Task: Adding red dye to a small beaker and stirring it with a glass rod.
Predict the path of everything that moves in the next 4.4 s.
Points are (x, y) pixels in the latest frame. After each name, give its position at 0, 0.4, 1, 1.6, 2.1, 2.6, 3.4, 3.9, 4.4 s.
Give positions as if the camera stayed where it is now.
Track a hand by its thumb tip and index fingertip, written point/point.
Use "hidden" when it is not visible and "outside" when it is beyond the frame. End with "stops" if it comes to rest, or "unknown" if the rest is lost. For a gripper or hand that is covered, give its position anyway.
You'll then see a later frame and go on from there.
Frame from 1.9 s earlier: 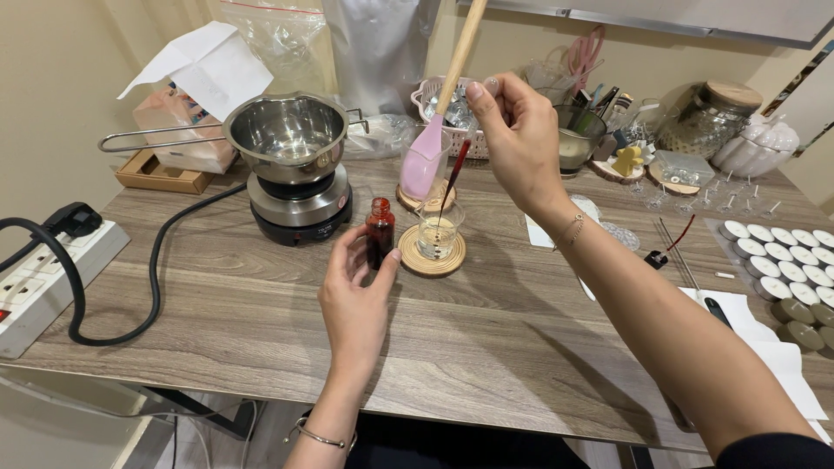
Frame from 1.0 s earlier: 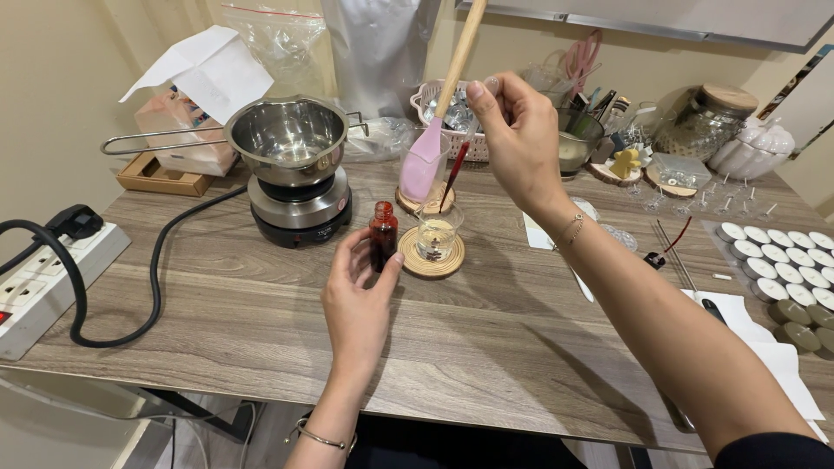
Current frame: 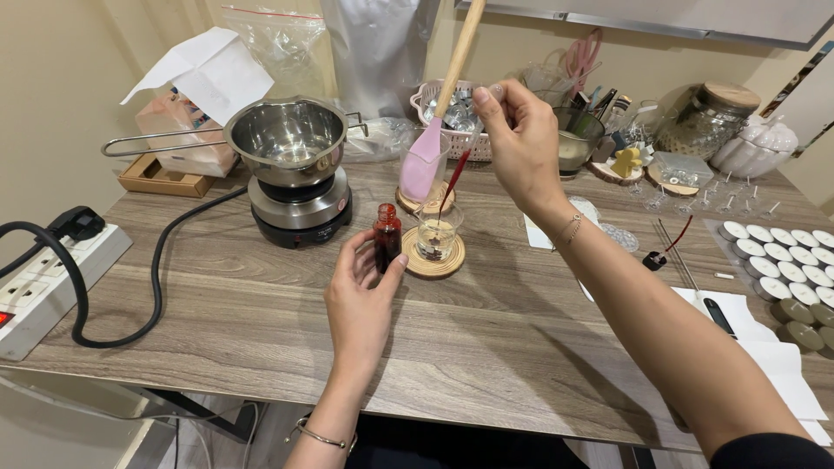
right hand: (478, 91)/(481, 116) (477, 95)/(479, 118) (467, 118)/(475, 135) (468, 121)/(474, 139) (464, 125)/(472, 139) (467, 125)/(474, 139) (466, 123)/(477, 140) (463, 126)/(472, 143) (458, 131)/(466, 144)

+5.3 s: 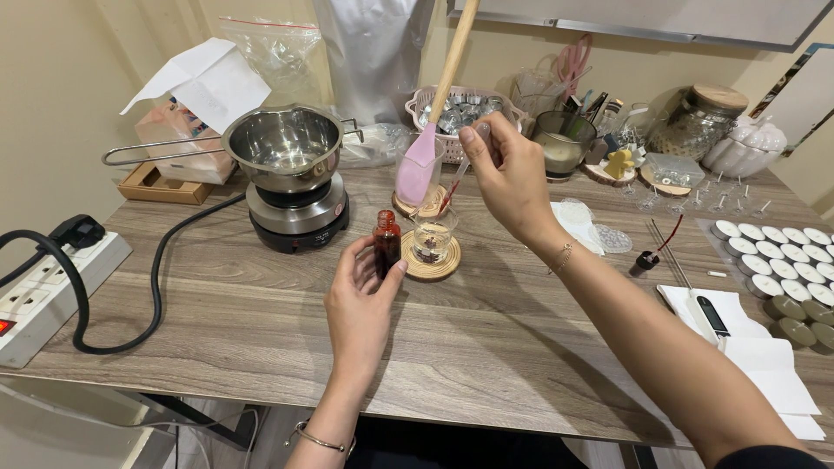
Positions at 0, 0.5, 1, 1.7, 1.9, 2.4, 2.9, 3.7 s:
small red dye bottle: (386, 244) (387, 243) (387, 245) (394, 244) (393, 244) (394, 243) (400, 248) (554, 262)
clear plastic pipette: (459, 176) (458, 179) (463, 179) (483, 173) (481, 174) (477, 176) (473, 162) (592, 200)
left hand: (402, 263)/(378, 239) (402, 264)/(376, 238) (402, 265)/(377, 240) (406, 266)/(383, 237) (406, 263)/(382, 236) (405, 265)/(384, 240) (411, 268)/(391, 242) (564, 288)/(543, 253)
right hand: (462, 132)/(474, 148) (457, 137)/(466, 147) (466, 134)/(473, 150) (531, 122)/(529, 145) (526, 123)/(524, 144) (500, 129)/(498, 147) (526, 103)/(520, 128) (597, 164)/(591, 173)

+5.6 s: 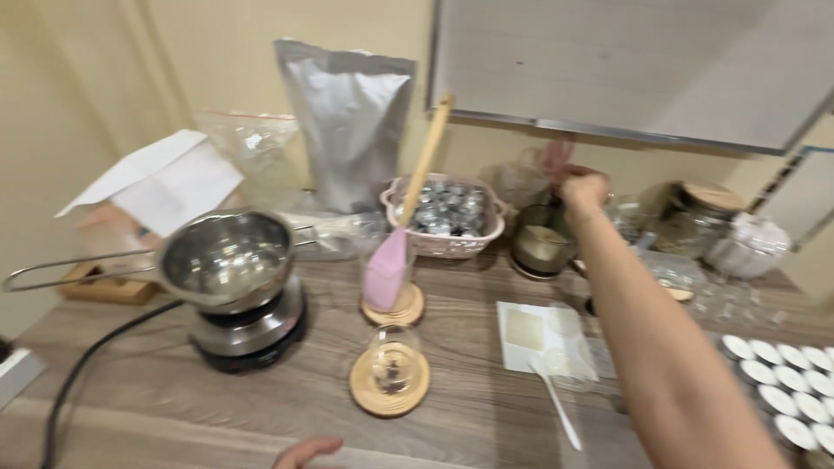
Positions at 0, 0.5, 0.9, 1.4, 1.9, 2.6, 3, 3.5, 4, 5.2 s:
glass stirring rod: hidden hidden (601, 134) (420, 363) (388, 389) (383, 395) (384, 403) (383, 404) (374, 407) (386, 400)
left hand: (332, 466)/(337, 441) (384, 420)/(339, 351) (396, 450)/(352, 351) outside/(354, 366) outside/(355, 366) outside/(354, 370) outside/(354, 369) outside/(353, 371) outside/(355, 371) outside/(354, 372)
right hand: (561, 173)/(559, 168) (552, 166)/(556, 164) (659, 74)/(658, 71) (475, 297)/(471, 295) (402, 339)/(405, 327) (392, 344)/(399, 337) (390, 346)/(398, 341) (390, 340)/(398, 335) (383, 344)/(392, 339) (403, 343)/(408, 336)

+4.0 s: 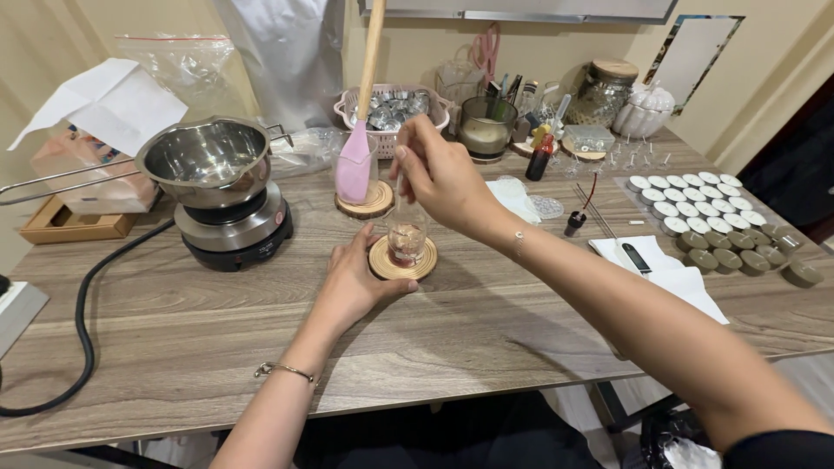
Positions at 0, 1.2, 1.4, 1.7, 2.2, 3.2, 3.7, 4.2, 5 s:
glass stirring rod: (397, 202) (405, 198) (410, 201) (407, 198) (409, 197) (413, 193) (413, 192) (408, 193) (419, 192)
left hand: (416, 291)/(363, 222) (399, 293)/(363, 224) stops
right hand: (396, 151)/(401, 148) (410, 149)/(412, 147) (410, 151)/(415, 150) (407, 152)/(411, 148) (404, 151)/(409, 147) (404, 146)/(410, 142) (404, 147)/(408, 143) (401, 149)/(405, 145) (420, 141)/(424, 143)

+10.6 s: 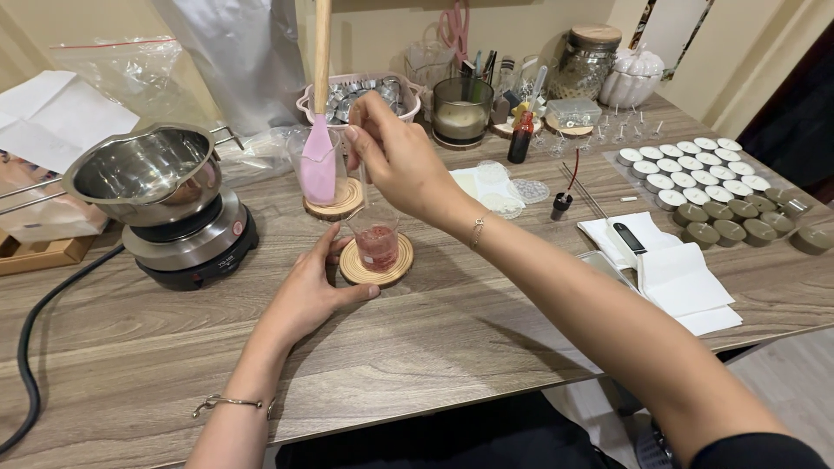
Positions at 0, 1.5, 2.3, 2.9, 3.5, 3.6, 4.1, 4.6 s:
glass stirring rod: (364, 184) (374, 189) (376, 188) (381, 185) (371, 191) (373, 186) (367, 189) (365, 191)
right hand: (351, 132)/(356, 130) (362, 135)/(368, 134) (370, 132)/(374, 133) (368, 131)/(373, 133) (356, 134)/(362, 134) (359, 132)/(365, 133) (352, 135)/(359, 133) (344, 141)/(350, 136)

